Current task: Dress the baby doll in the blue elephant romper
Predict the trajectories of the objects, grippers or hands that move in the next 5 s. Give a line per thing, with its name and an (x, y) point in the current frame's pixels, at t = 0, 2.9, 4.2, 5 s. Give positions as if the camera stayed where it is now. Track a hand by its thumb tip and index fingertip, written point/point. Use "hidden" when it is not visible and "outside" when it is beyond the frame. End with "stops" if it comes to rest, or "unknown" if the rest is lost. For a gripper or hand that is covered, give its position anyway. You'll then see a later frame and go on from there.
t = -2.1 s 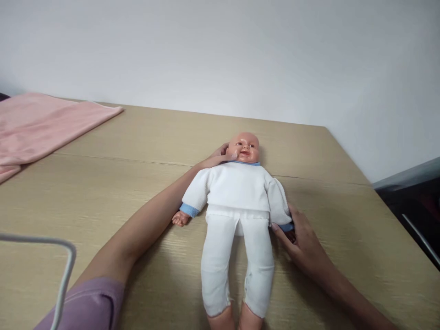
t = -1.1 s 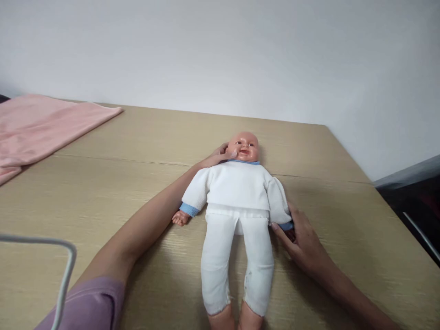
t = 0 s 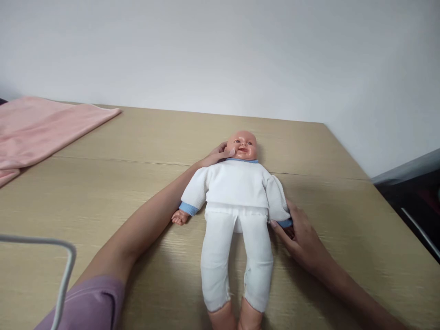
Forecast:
blue elephant romper: hidden outside (282, 235) (294, 220)
left hand: (235, 151)/(236, 144) outside (297, 187)/(279, 179) (313, 212)/(296, 170)
right hand: (273, 221)/(278, 202) outside/(307, 324) (289, 196)/(280, 162) (303, 185)/(327, 180)

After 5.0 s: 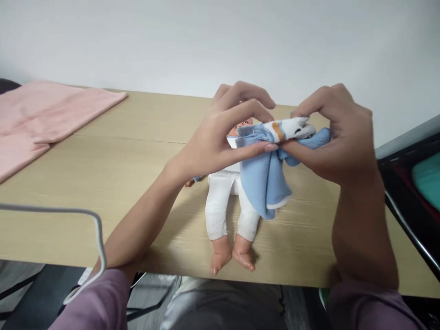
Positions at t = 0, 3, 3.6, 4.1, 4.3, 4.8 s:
blue elephant romper: (269, 163) (265, 177) (266, 178) (263, 178) (260, 178) (242, 229)
left hand: (276, 147)/(271, 126) (258, 154)/(243, 158) (244, 187)/(233, 173) unknown
right hand: (279, 142)/(293, 134) (293, 234)/(259, 193) (288, 210)/(252, 176) (272, 224)/(245, 178) (260, 189)/(253, 162) (244, 224)/(250, 225)

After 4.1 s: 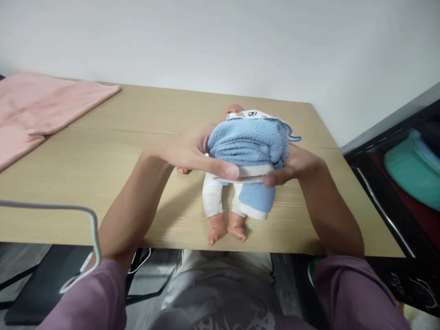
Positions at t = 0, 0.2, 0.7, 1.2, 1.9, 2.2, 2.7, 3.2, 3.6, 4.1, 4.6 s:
blue elephant romper: (249, 154) (248, 156) (234, 205) (230, 203) (225, 228) (224, 219) (227, 206) (226, 203) (232, 204) (244, 204) (251, 206)
right hand: (255, 188)/(235, 157) (248, 166)/(242, 145) (236, 200)/(241, 201) (235, 201)/(235, 195) (230, 223)/(229, 214) (229, 218)/(227, 205) (231, 209)/(231, 197) (240, 200)/(239, 188) (247, 198)/(242, 191) (260, 211)/(254, 208) (266, 202)/(253, 197)

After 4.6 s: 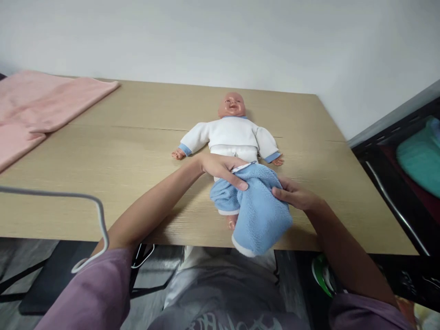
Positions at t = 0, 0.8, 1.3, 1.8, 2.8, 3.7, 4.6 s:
blue elephant romper: (253, 202) (249, 194) (245, 189) (250, 187) (246, 208) (238, 193) (233, 184)
left hand: (250, 193)/(253, 191) (250, 192)/(254, 190) (233, 199)/(242, 192) (248, 197)/(253, 186) (241, 207)/(248, 192) (223, 192)/(223, 178) (215, 174)/(212, 170)
right hand: (269, 197)/(255, 193) (277, 212)/(252, 194) (263, 193)/(252, 193) (260, 189)/(257, 176) unknown

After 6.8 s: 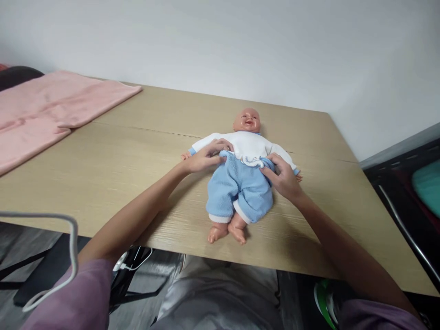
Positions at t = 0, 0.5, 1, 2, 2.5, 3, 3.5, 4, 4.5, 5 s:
blue elephant romper: (241, 183) (243, 181) (242, 182) (242, 179) (243, 173) (249, 176) stops
left hand: (230, 159)/(229, 159) (224, 167)/(219, 168) (225, 161)/(222, 160) (226, 160)/(223, 160) (224, 145)/(224, 148) (228, 152)/(229, 154) (230, 151)/(223, 157) (240, 144)/(231, 145) (226, 138)/(223, 141) (231, 148)/(227, 147)
right hand: (257, 164)/(262, 166) (267, 167)/(270, 170) (265, 167)/(268, 173) (265, 170)/(264, 166) (274, 159)/(264, 161) (278, 160)/(269, 161) (276, 159)/(272, 162) (268, 149)/(271, 153) (270, 148)/(272, 152) (223, 138)/(216, 130)

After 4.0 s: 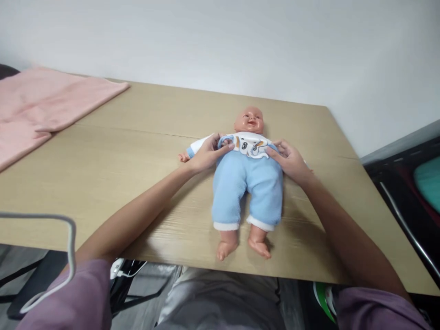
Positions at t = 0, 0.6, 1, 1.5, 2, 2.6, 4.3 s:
left hand: (236, 146)/(227, 146) (221, 140)/(218, 141) (226, 150)/(222, 148) (226, 155)/(222, 152) (228, 178)/(222, 174) (213, 139)/(211, 143) (228, 135)/(229, 139)
right hand: (266, 150)/(270, 153) (268, 148)/(270, 152) (217, 138)/(210, 130) (224, 135)/(215, 125) (233, 142)/(219, 138) (228, 146)/(230, 150) (255, 132)/(260, 144)

